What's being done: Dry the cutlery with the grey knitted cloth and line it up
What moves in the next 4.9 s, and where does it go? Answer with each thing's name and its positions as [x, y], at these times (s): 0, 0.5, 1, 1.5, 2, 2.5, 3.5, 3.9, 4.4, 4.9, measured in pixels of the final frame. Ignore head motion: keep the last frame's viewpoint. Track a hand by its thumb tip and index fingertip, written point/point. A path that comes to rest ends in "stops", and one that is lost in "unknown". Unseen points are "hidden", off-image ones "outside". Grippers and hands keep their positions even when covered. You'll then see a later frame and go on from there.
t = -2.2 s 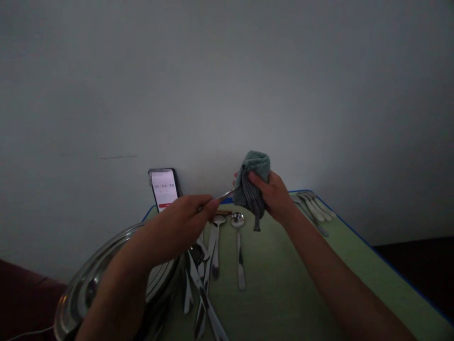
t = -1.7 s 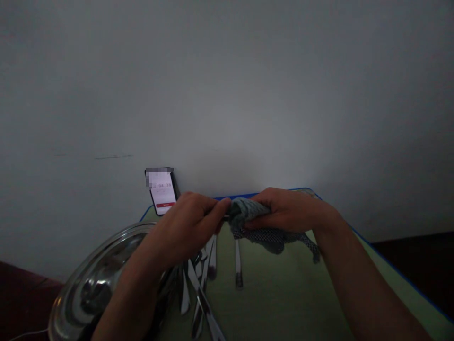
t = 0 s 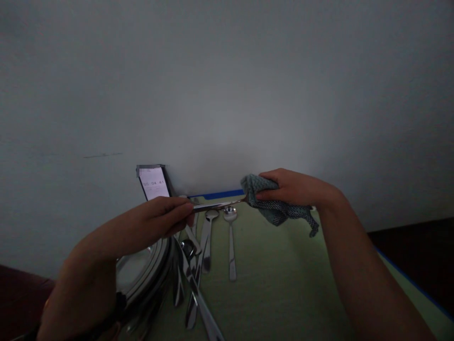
grey knitted cloth: [273, 205] [250, 192] [245, 193] [244, 194] [252, 194] [250, 178] [248, 223] [244, 225] [254, 225] [260, 222]
round steel spoon: [223, 204] [221, 195] [217, 196] [217, 198] [218, 193] [225, 191] [216, 205] [215, 210] [219, 212] [225, 216]
left hand: [197, 209]/[191, 227] [213, 201]/[208, 214] [211, 203]/[199, 219] [215, 206]/[203, 215] [215, 201]/[219, 192] [209, 196]/[209, 200] [217, 208]/[213, 224] [219, 215]/[215, 227] [223, 217]/[217, 230] [229, 222]/[225, 230]
right hand: [256, 198]/[254, 196] [238, 181]/[235, 182] [233, 182]/[236, 184] [235, 183]/[237, 183] [237, 180]/[237, 183] [246, 157]/[232, 170] [227, 221]/[227, 218] [227, 226]/[230, 224] [235, 224]/[233, 221] [241, 220]/[241, 220]

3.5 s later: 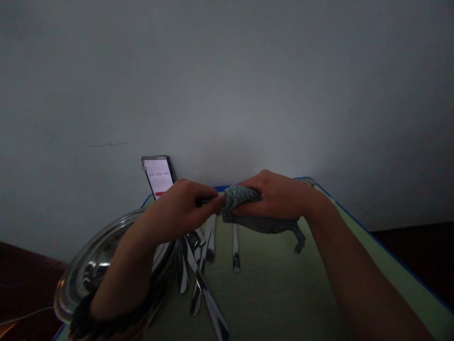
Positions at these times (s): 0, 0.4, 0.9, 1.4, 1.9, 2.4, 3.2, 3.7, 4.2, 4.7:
grey knitted cloth: [254, 216] [249, 218] [260, 218] [267, 215] [278, 203] [257, 198] [252, 193] [252, 182] [254, 197] [258, 195]
round steel spoon: [222, 197] [221, 202] [225, 204] [230, 208] [237, 200] [226, 199] [227, 194] [224, 189] [222, 191] [223, 193]
left hand: [223, 200]/[218, 216] [225, 207]/[219, 219] [229, 209]/[223, 222] [235, 214]/[230, 222] [221, 208]/[219, 216] [220, 201]/[217, 209] [224, 198]/[222, 209] [218, 187]/[215, 200] [217, 192]/[215, 197] [216, 193]/[209, 206]
right hand: [234, 214]/[233, 210] [233, 218]/[235, 216] [242, 216]/[239, 213] [247, 213]/[246, 213] [265, 202]/[254, 190] [239, 194]/[242, 187] [237, 168]/[246, 181] [239, 195]/[239, 178] [244, 200]/[243, 201] [238, 203]/[240, 200]

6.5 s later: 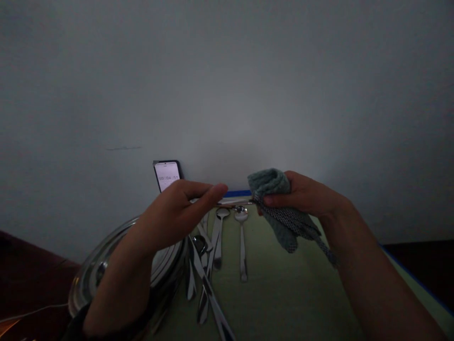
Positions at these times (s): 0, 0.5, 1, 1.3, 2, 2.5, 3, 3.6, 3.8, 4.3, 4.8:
grey knitted cloth: [281, 210] [275, 226] [269, 180] [265, 177] [251, 184] [241, 195] [256, 215] [274, 213] [268, 224] [285, 215] [277, 205]
round steel spoon: [237, 200] [237, 210] [236, 187] [243, 186] [236, 190] [246, 161] [221, 201] [230, 203] [229, 215] [234, 209] [231, 199]
left hand: [227, 194]/[208, 219] [239, 208]/[225, 227] [226, 193]/[215, 214] [239, 193]/[225, 217] [230, 223]/[226, 228] [228, 219]/[216, 224] [225, 220]/[225, 177] [228, 219]/[222, 197] [242, 230]/[234, 221] [218, 210]/[207, 230] [222, 209]/[226, 208]
right hand: [262, 207]/[258, 207] [256, 228]/[258, 227] [257, 171]/[257, 169] [270, 151]/[261, 157] [255, 157]/[246, 164] [240, 167]/[232, 177] [235, 220]/[247, 229] [257, 212]/[260, 220] [246, 226]/[252, 230] [269, 213]/[269, 219] [258, 209]/[258, 205]

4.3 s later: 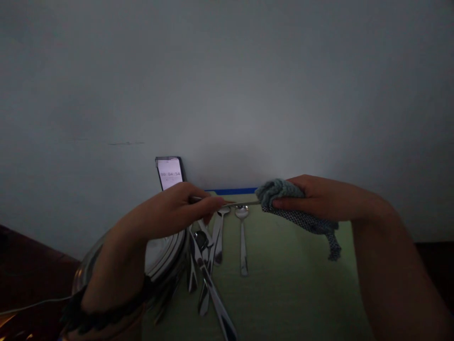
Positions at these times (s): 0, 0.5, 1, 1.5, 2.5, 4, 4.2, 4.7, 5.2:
grey knitted cloth: [288, 208] [281, 198] [278, 199] [276, 201] [264, 217] [275, 201] [271, 206] [273, 200] [264, 203]
round steel spoon: [237, 203] [234, 192] [237, 197] [239, 202] [234, 199] [231, 191] [235, 197] [229, 183] [215, 166]
left hand: [221, 203]/[209, 223] [226, 202]/[229, 202] [236, 204]/[228, 210] [234, 208]/[226, 217] [237, 189]/[231, 214] [209, 178]/[210, 192] [221, 185]/[224, 199] [203, 162]/[204, 191] [230, 177]/[236, 180]
right hand: [273, 206]/[272, 213] [262, 201]/[261, 199] [264, 198]/[266, 199] [263, 201]/[266, 203] [250, 214]/[251, 218] [261, 197]/[267, 204] [254, 202]/[261, 208] [257, 195]/[261, 201] [247, 196]/[248, 202]

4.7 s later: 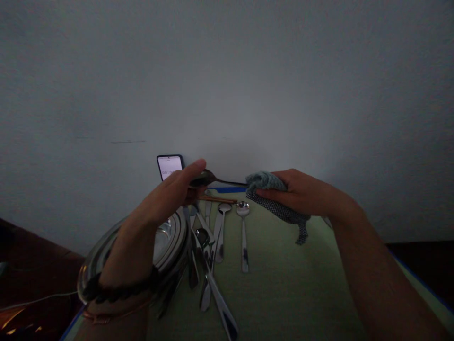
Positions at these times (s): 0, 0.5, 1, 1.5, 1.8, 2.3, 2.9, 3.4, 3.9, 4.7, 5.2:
grey knitted cloth: [272, 199] [263, 201] [272, 196] [260, 179] [258, 179] [253, 175] [252, 176] [247, 176] [239, 180] [253, 181] [260, 222]
round steel spoon: [228, 182] [214, 165] [177, 145] [215, 164] [221, 173] [221, 178] [220, 182] [222, 184] [222, 191] [226, 183] [228, 206]
left hand: [203, 162]/[204, 190] [230, 176]/[235, 179] [186, 147]/[192, 158] [216, 173]/[210, 191] [223, 180]/[216, 195] [221, 184]/[218, 198] [220, 187]/[214, 201] [221, 189]/[216, 204] [226, 194]/[218, 209] [218, 188]/[212, 203] [226, 209]/[225, 218]
right hand: [256, 194]/[261, 200] [246, 194]/[247, 201] [253, 187]/[255, 194] [268, 163]/[257, 162] [257, 166]/[252, 163] [254, 158]/[244, 156] [257, 159]/[244, 157] [255, 161]/[246, 161] [241, 177]/[238, 168] [250, 175]/[247, 171] [253, 221]/[243, 220]

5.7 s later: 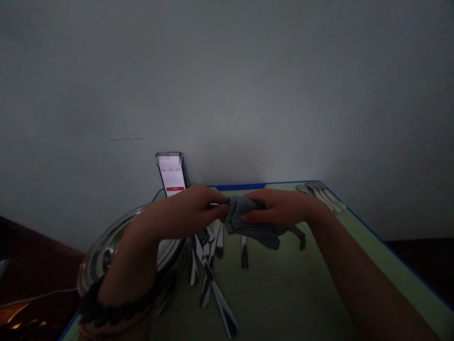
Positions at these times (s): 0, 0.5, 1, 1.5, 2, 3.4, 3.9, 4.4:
grey knitted cloth: [254, 224] [261, 225] [259, 232] [258, 233] [258, 233] [258, 234] [288, 219] [272, 213]
round steel spoon: [224, 204] [232, 209] [227, 207] [224, 208] [225, 210] [225, 210] [249, 209] [241, 205]
right hand: [241, 220]/[241, 224] [250, 222]/[250, 225] [240, 227]/[250, 230] [239, 227]/[248, 231] [238, 229]/[243, 231] [240, 228]/[245, 232] [279, 218]/[277, 218] [263, 211]/[255, 208]

